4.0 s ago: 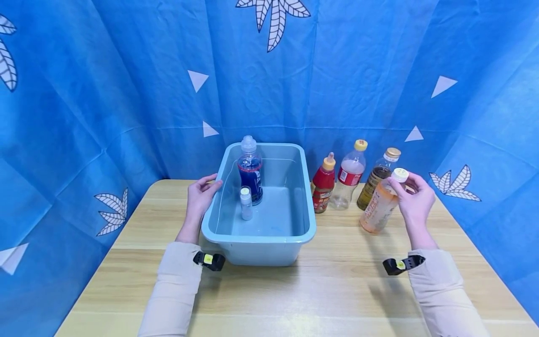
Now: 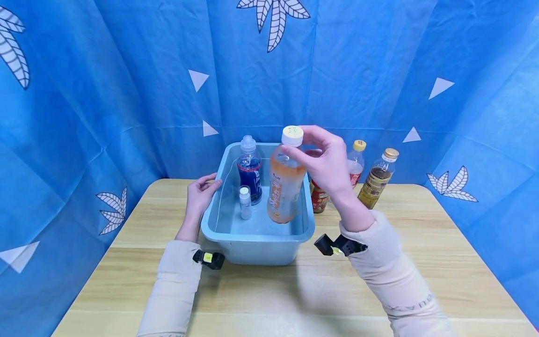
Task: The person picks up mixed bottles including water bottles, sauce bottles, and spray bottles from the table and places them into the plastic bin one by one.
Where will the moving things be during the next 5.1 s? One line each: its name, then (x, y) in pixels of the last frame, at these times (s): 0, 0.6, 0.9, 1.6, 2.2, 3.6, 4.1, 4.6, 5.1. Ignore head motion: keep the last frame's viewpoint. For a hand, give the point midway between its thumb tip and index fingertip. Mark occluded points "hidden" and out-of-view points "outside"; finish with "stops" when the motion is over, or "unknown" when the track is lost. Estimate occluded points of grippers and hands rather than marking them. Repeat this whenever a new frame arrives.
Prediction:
orange-label drink bottle with white cap: (286, 179) (266, 196) (259, 200) (246, 207) (239, 212) stops
right hand: (284, 138) (261, 159) (251, 168) (236, 180) (228, 187) (226, 195) (235, 192) (255, 190) (281, 189)

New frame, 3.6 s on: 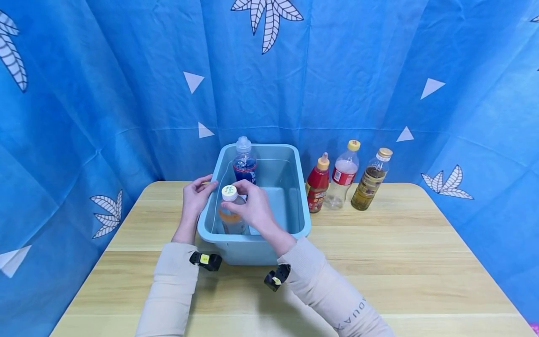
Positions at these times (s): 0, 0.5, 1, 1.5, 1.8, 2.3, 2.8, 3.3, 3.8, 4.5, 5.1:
right hand: (222, 196) (231, 192) (251, 190) (276, 189) (290, 186) (309, 177) (318, 170) (322, 164) (321, 163) stops

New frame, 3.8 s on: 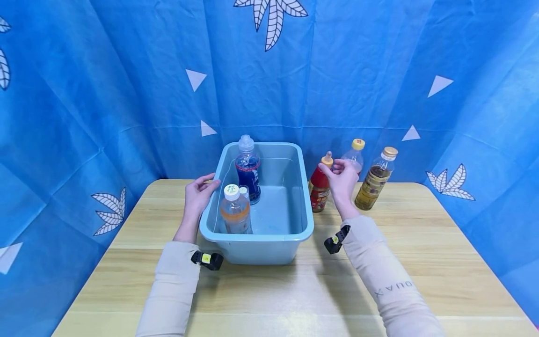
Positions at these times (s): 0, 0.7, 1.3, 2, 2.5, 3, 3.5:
red ketchup squeeze bottle: (320, 186) (317, 186) (316, 188) (318, 175) (318, 161) (317, 143) (312, 134)
right hand: (324, 162) (321, 163) (320, 162) (323, 149) (326, 133) (325, 112) (316, 99)

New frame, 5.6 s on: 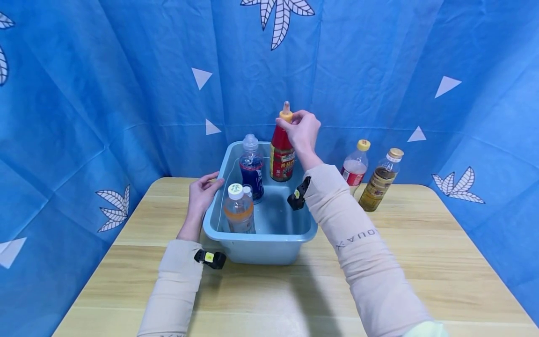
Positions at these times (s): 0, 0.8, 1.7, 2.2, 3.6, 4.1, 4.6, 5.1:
red ketchup squeeze bottle: (283, 149) (281, 166) (281, 173) stops
right hand: (280, 117) (278, 137) (277, 148) (277, 151) (279, 152) (284, 142) (289, 138) (303, 137)

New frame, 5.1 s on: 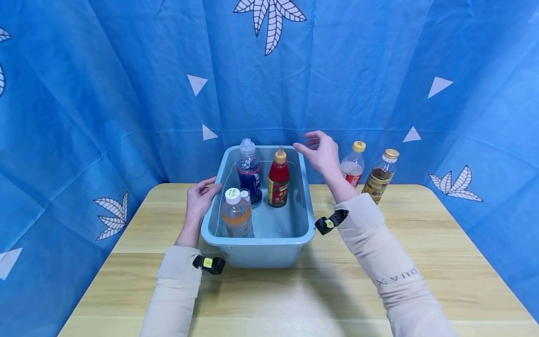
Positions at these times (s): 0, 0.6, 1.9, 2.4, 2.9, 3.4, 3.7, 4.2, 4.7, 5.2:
clear cola bottle with red label and yellow cap: (351, 172) (351, 172) (351, 172) (351, 172) (341, 175) (338, 174) (338, 173) (340, 170) (329, 160) (309, 141)
right hand: (298, 140) (319, 142) (359, 143) (360, 144) (355, 146) (352, 148) (354, 147) (357, 144) (356, 136) (355, 120)

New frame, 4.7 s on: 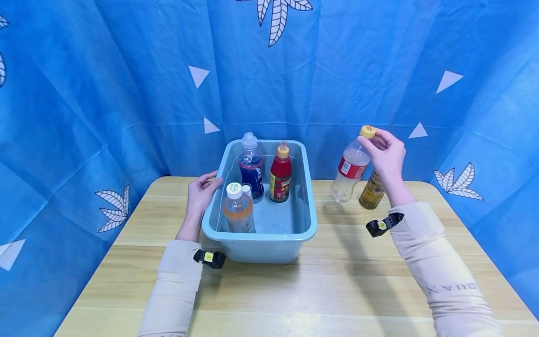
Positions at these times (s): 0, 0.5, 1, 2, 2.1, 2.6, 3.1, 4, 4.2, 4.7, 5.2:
clear cola bottle with red label and yellow cap: (352, 166) (350, 155) (347, 140) (319, 131) (315, 134) (300, 146) (293, 160) (286, 181) (284, 183) (282, 185) (279, 189)
right hand: (361, 132) (362, 116) (365, 96) (335, 84) (330, 86) (310, 100) (297, 120) (286, 145) (284, 148) (279, 154) (277, 157)

